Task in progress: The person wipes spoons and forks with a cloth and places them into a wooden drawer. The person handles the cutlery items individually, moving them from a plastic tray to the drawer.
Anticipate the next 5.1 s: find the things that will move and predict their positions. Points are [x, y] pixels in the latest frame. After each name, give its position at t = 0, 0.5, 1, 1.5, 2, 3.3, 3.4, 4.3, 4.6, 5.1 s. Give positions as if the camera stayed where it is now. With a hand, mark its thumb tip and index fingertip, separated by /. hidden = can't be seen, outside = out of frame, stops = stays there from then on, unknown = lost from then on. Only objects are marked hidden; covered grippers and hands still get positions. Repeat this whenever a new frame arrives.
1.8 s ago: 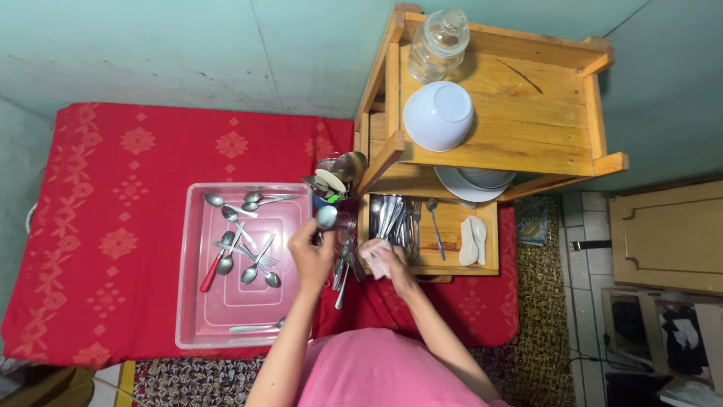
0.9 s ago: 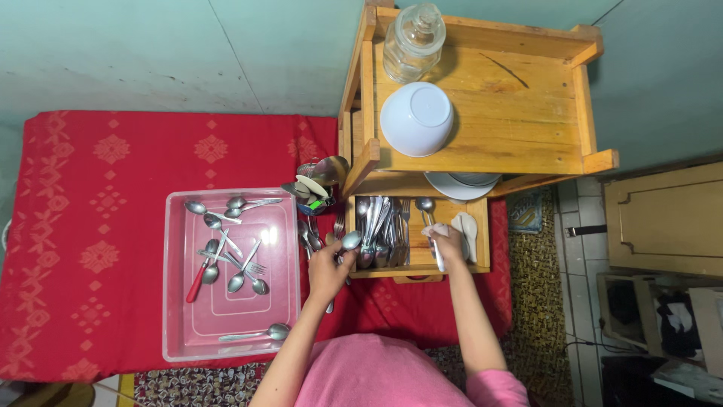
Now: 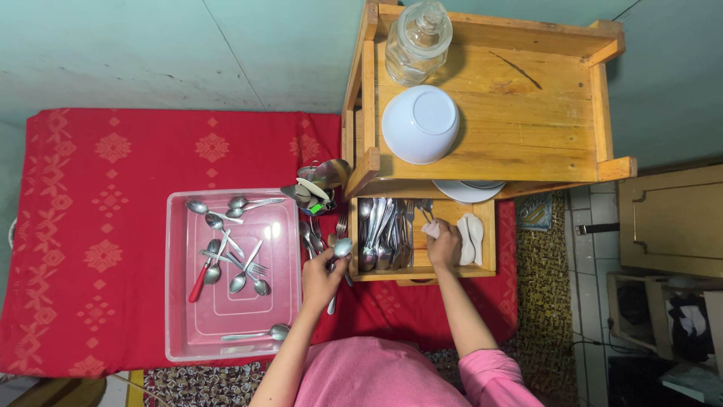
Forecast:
pale pink cloth: [432, 230] [434, 225] [437, 223] [433, 225] [436, 228] [433, 233] [413, 235] [369, 254] [353, 265] [360, 273]
long steel spoon: [430, 220] [432, 220] [435, 237] [437, 220] [436, 221] [433, 228] stops
large steel spoon: [255, 333] [255, 333] [255, 333] [255, 333] [255, 333] [297, 242] [307, 242] [368, 246] hidden hidden
left hand: [347, 258]/[341, 255] [342, 258]/[337, 253] [339, 254]/[336, 250] [342, 255]/[337, 252] [341, 256]/[337, 253] [299, 246]/[299, 243] [305, 253]/[311, 245] [343, 292]/[343, 255] [335, 271]/[318, 251] [241, 282]/[216, 281]
right hand: [430, 233]/[436, 219] [429, 225]/[439, 222] [429, 221]/[438, 219] [428, 236]/[440, 216] [434, 228]/[440, 218] [421, 232]/[431, 224] [416, 237]/[417, 228] [370, 258]/[364, 249] [355, 273]/[352, 265] [370, 262]/[360, 258]

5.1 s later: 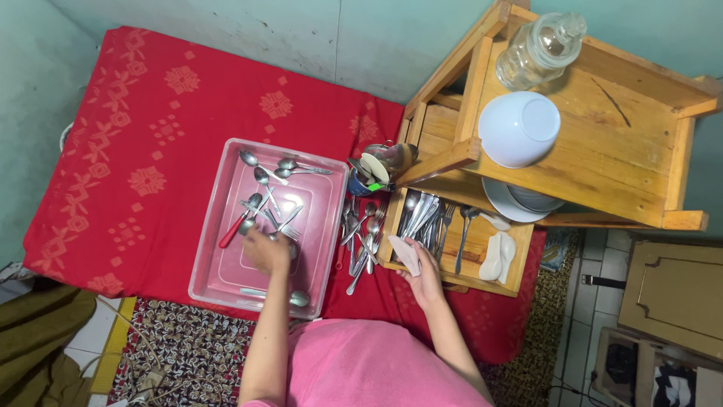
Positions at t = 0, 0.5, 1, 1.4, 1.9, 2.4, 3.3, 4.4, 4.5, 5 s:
pale pink cloth: [404, 254] [397, 239] [391, 236] [407, 248] [418, 257] [415, 252] [411, 262] [400, 245] [398, 246] [393, 246]
small steel spoon: [282, 225] [271, 226] [376, 259] [385, 249] [396, 238] [394, 246] [349, 216] hidden hidden hidden
left hand: [280, 236]/[257, 228] [281, 212]/[278, 217] [402, 272]/[393, 249] [389, 255]/[383, 263] [393, 259]/[389, 258] [401, 265]/[395, 268] [352, 228]/[345, 218] [280, 253]/[277, 238] [279, 252]/[281, 249] [286, 237]/[282, 226]
right hand: [418, 246]/[406, 241] [403, 243]/[404, 234] [404, 245]/[393, 238] [405, 253]/[402, 248] [415, 252]/[401, 241] [405, 248]/[392, 242] [416, 253]/[408, 250] [407, 250]/[408, 238] [406, 252]/[407, 239] [401, 255]/[395, 240]

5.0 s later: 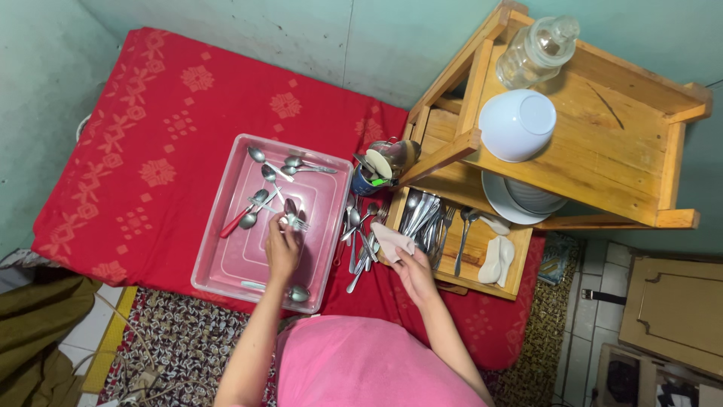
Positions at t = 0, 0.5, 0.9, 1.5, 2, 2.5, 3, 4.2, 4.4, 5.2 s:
pale pink cloth: [392, 241] [384, 224] [399, 219] [386, 233] [375, 249] [392, 257] [396, 249] [390, 226] [411, 220] [384, 244]
small steel spoon: [290, 217] [372, 233] [376, 229] [376, 232] [365, 229] [351, 216] hidden hidden hidden hidden
large steel spoon: [277, 291] [277, 291] [277, 291] [277, 291] [277, 291] [277, 291] [277, 291] [379, 234] [385, 232] [385, 264]
left hand: [288, 228]/[284, 218] [375, 238]/[368, 237] [376, 238]/[369, 243] [381, 225]/[376, 220] [363, 211]/[365, 224] [343, 194]/[344, 200] [315, 242]/[307, 233] [379, 237]/[376, 232] [381, 239]/[377, 236] [375, 233]/[375, 226]
right hand: [400, 250]/[394, 236] [382, 228]/[383, 222] [401, 222]/[401, 217] [376, 236]/[373, 233] [375, 249]/[367, 241] [392, 254]/[391, 255] [396, 249]/[393, 249] [390, 228]/[390, 222] [409, 222]/[414, 214] [380, 245]/[376, 237]

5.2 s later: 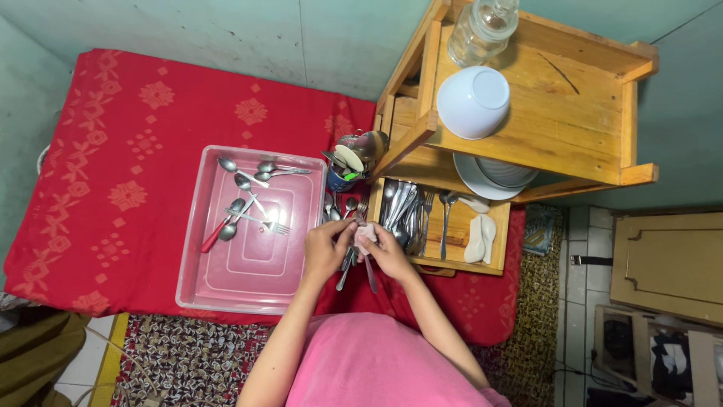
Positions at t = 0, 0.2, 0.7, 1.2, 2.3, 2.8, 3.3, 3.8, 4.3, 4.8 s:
pale pink cloth: [365, 236] [375, 255] [408, 278] [432, 266] [419, 253] [428, 247] [423, 246] [414, 247] [407, 252] [392, 237]
large steel spoon: [365, 256] [336, 225] [403, 247] [422, 240] hidden hidden hidden hidden hidden hidden
left hand: [353, 226]/[352, 219] [312, 205]/[317, 201] [393, 261]/[397, 257] [400, 257]/[401, 240] [377, 248]/[379, 242] [373, 248]/[375, 243] [371, 248]/[374, 242] [371, 245]/[373, 240] [386, 243]/[391, 241] [361, 241]/[365, 242]
right hand: [361, 237]/[356, 230] [379, 258]/[374, 252] [400, 256]/[394, 251] [423, 242]/[423, 238] [404, 243]/[410, 229] [430, 228]/[434, 230] [420, 228]/[422, 228] [415, 231]/[416, 230] [399, 234]/[397, 227] [385, 220]/[391, 224]

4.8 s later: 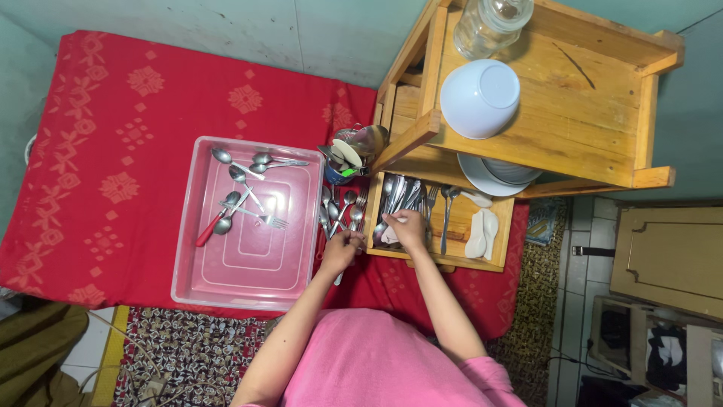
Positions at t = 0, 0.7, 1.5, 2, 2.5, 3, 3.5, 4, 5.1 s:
pale pink cloth: [391, 233] [400, 236] [386, 241] [371, 239] stops
bunch of spoons and a fork: hidden hidden [226, 196] [221, 190] [229, 177] [229, 171] [208, 171] [219, 179] [244, 158]
left hand: [358, 238]/[363, 238] [348, 236]/[354, 234] [245, 193]/[220, 188] [225, 176]/[217, 185] [224, 173]/[231, 176] [244, 172]/[254, 169] [219, 170]/[210, 168] [225, 177]/[215, 184] [258, 159]/[250, 172]
right hand: [384, 215]/[389, 219] [399, 213]/[401, 220] [396, 232]/[386, 222] [380, 229]/[372, 222] [382, 227]/[374, 220] stops

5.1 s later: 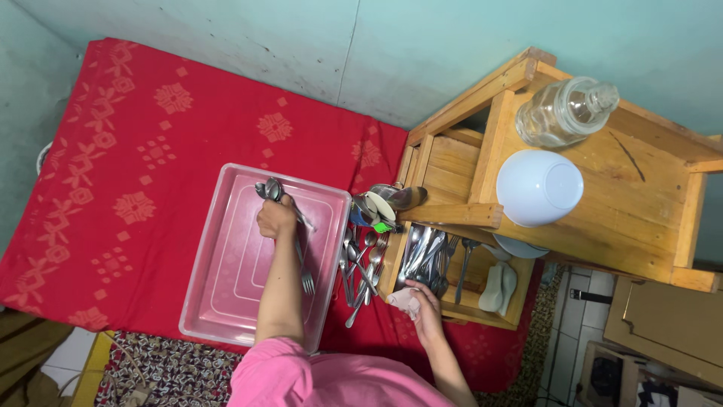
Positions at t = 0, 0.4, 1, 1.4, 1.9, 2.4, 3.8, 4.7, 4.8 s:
pale pink cloth: [403, 300] [406, 301] [410, 296] [404, 293] [409, 284] [424, 308] [381, 310] [414, 294] [422, 289]
bunch of spoons and a fork: [272, 197] [277, 221] [285, 259] [368, 293] [386, 303] [387, 309] [330, 261] [391, 295] [394, 296]
left hand: [288, 199]/[277, 211] [283, 226]/[271, 218] [290, 269]/[285, 261] [388, 306]/[383, 303] [398, 326]/[394, 317] [398, 323]/[395, 311] [350, 258]/[346, 271] [405, 319]/[395, 320] [407, 324]/[399, 324]
right hand: [413, 291]/[407, 283] [414, 292]/[408, 283] [420, 300]/[418, 288] [433, 295]/[408, 283] [424, 281]/[420, 275] [458, 312]/[429, 297] [379, 309]/[380, 296] [416, 293]/[409, 281] [414, 288]/[411, 278]

